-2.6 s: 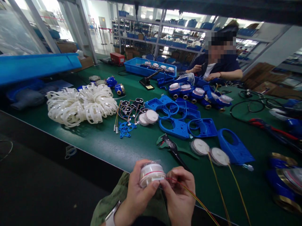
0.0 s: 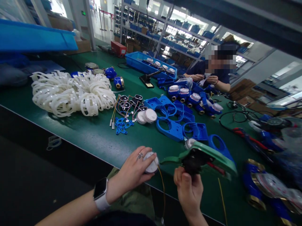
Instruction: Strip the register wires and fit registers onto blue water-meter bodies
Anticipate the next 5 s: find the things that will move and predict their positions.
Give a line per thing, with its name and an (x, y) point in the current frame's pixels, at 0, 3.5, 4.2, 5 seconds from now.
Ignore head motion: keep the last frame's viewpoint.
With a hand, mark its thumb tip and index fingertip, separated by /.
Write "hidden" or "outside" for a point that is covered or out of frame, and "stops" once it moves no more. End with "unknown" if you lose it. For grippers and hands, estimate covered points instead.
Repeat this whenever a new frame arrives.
round white meter register: (151, 163) (186, 149) stops
round white meter register: (150, 115) (141, 153) (149, 171) (147, 178)
green and black wire stripper: (198, 159) (169, 155) stops
yellow wire with white connector: (163, 188) (204, 179) stops
yellow wire with white connector: hidden hidden (193, 193) (183, 200)
left hand: (152, 172)/(157, 156) (143, 166)/(136, 142) (149, 180)/(143, 153) (149, 186)/(149, 164)

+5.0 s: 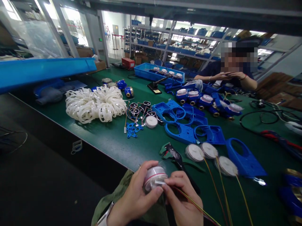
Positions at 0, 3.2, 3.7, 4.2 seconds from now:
round white meter register: (155, 178) (160, 161) (183, 146) (183, 147)
green and black wire stripper: (176, 157) hidden hidden (164, 160)
yellow wire with white connector: (193, 203) (171, 188) (193, 178) (203, 177)
left hand: (158, 186)/(157, 165) (160, 171)/(166, 156) (181, 152)/(186, 139) (128, 120)/(126, 123)

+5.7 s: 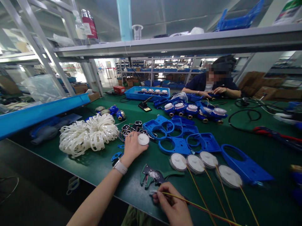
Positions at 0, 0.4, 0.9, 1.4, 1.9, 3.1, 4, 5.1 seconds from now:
round white meter register: (143, 139) (133, 176) (141, 205) (133, 213) (132, 224) (151, 191) (152, 187) (157, 190)
green and black wire stripper: (157, 177) (157, 177) (157, 177) (157, 177) (157, 177) (168, 159) (185, 160) (188, 178)
yellow wire with white connector: (196, 205) (188, 193) outside outside outside outside hidden outside
left hand: (146, 146)/(141, 136) (132, 170)/(128, 169) (143, 210)/(138, 191) (138, 223)/(135, 199) outside/(134, 206) (158, 187)/(153, 180) (152, 199)/(161, 192) (160, 205)/(162, 184)
right hand: (157, 189)/(158, 195) (153, 182)/(156, 185) (150, 210)/(150, 210) outside/(141, 200) outside (173, 174)/(175, 172) (176, 181)/(180, 190) (187, 199)/(188, 212)

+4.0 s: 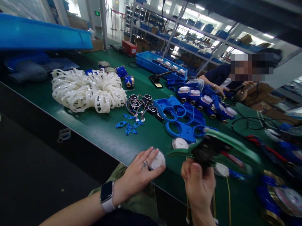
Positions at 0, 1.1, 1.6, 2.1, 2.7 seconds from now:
round white meter register: (157, 161) (159, 163) (158, 163) (150, 172) (205, 172)
green and black wire stripper: (210, 149) (206, 166) (206, 174) (163, 143) (165, 145)
yellow wire with white connector: hidden (166, 191) (168, 197) (152, 214) (210, 208)
left hand: (154, 170)/(164, 166) (157, 174)/(164, 159) (156, 173)/(165, 159) (153, 181)/(149, 162) (161, 179)/(164, 159)
right hand: (193, 165)/(190, 172) (200, 182)/(192, 189) (201, 187)/(191, 191) (169, 155)/(167, 153) (205, 180)/(205, 162)

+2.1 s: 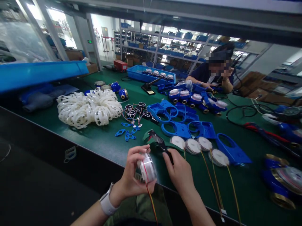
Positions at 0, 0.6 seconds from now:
round white meter register: (147, 168) (198, 161)
yellow wire with white connector: (152, 204) (206, 194)
left hand: (153, 178)/(144, 159) (161, 176)/(158, 154)
right hand: (165, 153)/(165, 152) (198, 168)/(197, 153)

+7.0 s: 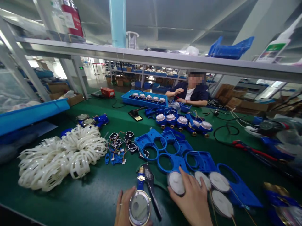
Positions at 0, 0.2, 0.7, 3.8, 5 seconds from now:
round white meter register: (203, 180) (203, 180) (203, 180) (203, 180) (187, 198)
round white meter register: (176, 183) (157, 195) (137, 209) (91, 194) (91, 194)
blue and brass water-meter body: (140, 205) (137, 206) (138, 215) (93, 199) (93, 199)
blue and brass water-meter body: (101, 120) (101, 120) (101, 120) (131, 181) (144, 218)
yellow wire with white connector: hidden hidden (149, 176) hidden (124, 184)
left hand: (149, 225)/(133, 190) (133, 221)/(139, 187) outside/(140, 190) (124, 186)/(133, 177) outside/(138, 200)
right hand: (172, 185)/(179, 169) (163, 203)/(162, 199) outside/(145, 202) (152, 202)/(140, 172) (187, 200)/(182, 178)

